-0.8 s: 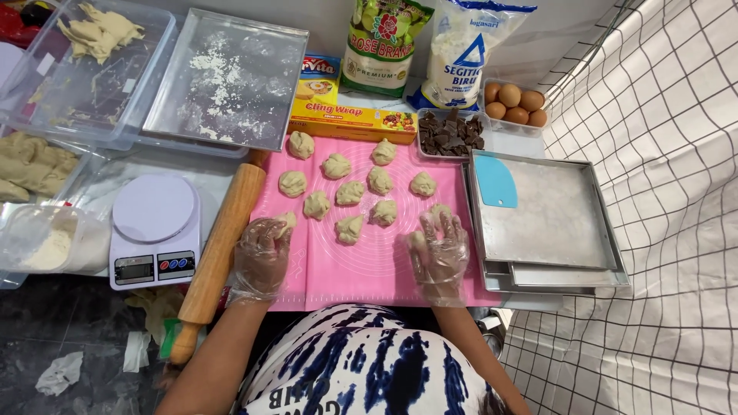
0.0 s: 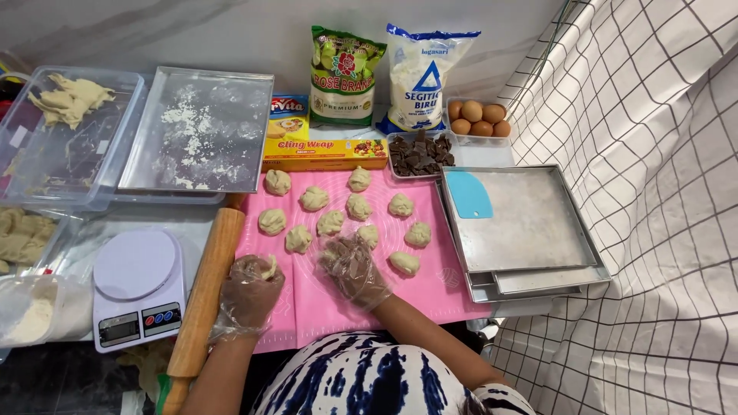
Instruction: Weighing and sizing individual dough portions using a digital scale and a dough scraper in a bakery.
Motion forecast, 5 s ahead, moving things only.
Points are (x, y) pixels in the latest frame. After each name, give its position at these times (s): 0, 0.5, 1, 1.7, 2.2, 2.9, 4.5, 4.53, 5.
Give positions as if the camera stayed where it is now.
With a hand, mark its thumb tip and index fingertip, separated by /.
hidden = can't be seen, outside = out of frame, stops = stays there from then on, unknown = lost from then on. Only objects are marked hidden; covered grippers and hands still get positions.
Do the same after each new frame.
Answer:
small dough ball: (266, 269) (263, 290) (239, 268) (318, 280) hidden hidden (327, 302) stops
left hand: (276, 264)/(268, 267) (282, 289)/(259, 280) (243, 256)/(234, 253) (310, 279)/(287, 252) (242, 316)/(238, 313) (239, 336)/(258, 296) (338, 305)/(316, 282) (344, 304)/(323, 282) (383, 330)/(387, 325)
right hand: (340, 269)/(322, 253) (331, 260)/(326, 252) (334, 256)/(332, 255) (353, 248)/(352, 252) (318, 253)/(294, 277) (313, 320)/(296, 316) (353, 236)/(341, 208) (362, 236)/(341, 208) (389, 234)/(387, 199)

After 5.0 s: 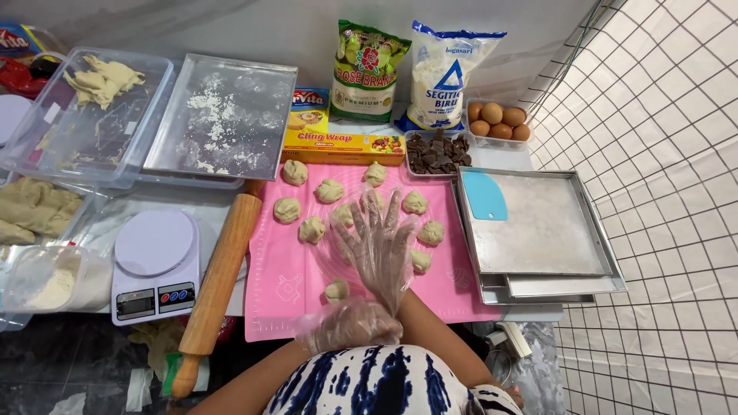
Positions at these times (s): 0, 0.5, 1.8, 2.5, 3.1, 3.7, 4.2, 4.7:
left hand: (389, 324)/(393, 320) (373, 277)/(359, 259) (388, 301)/(372, 273) (388, 306)/(371, 274) (374, 300)/(375, 290) (283, 273)/(284, 252) (283, 273)/(288, 259) (285, 270)/(274, 263)
right hand: (402, 228)/(401, 194) (352, 221)/(377, 188) (352, 222)/(374, 182) (401, 227)/(402, 187) (418, 231)/(410, 187) (308, 313)/(296, 296) (342, 303)/(341, 289) (296, 277)/(291, 261)

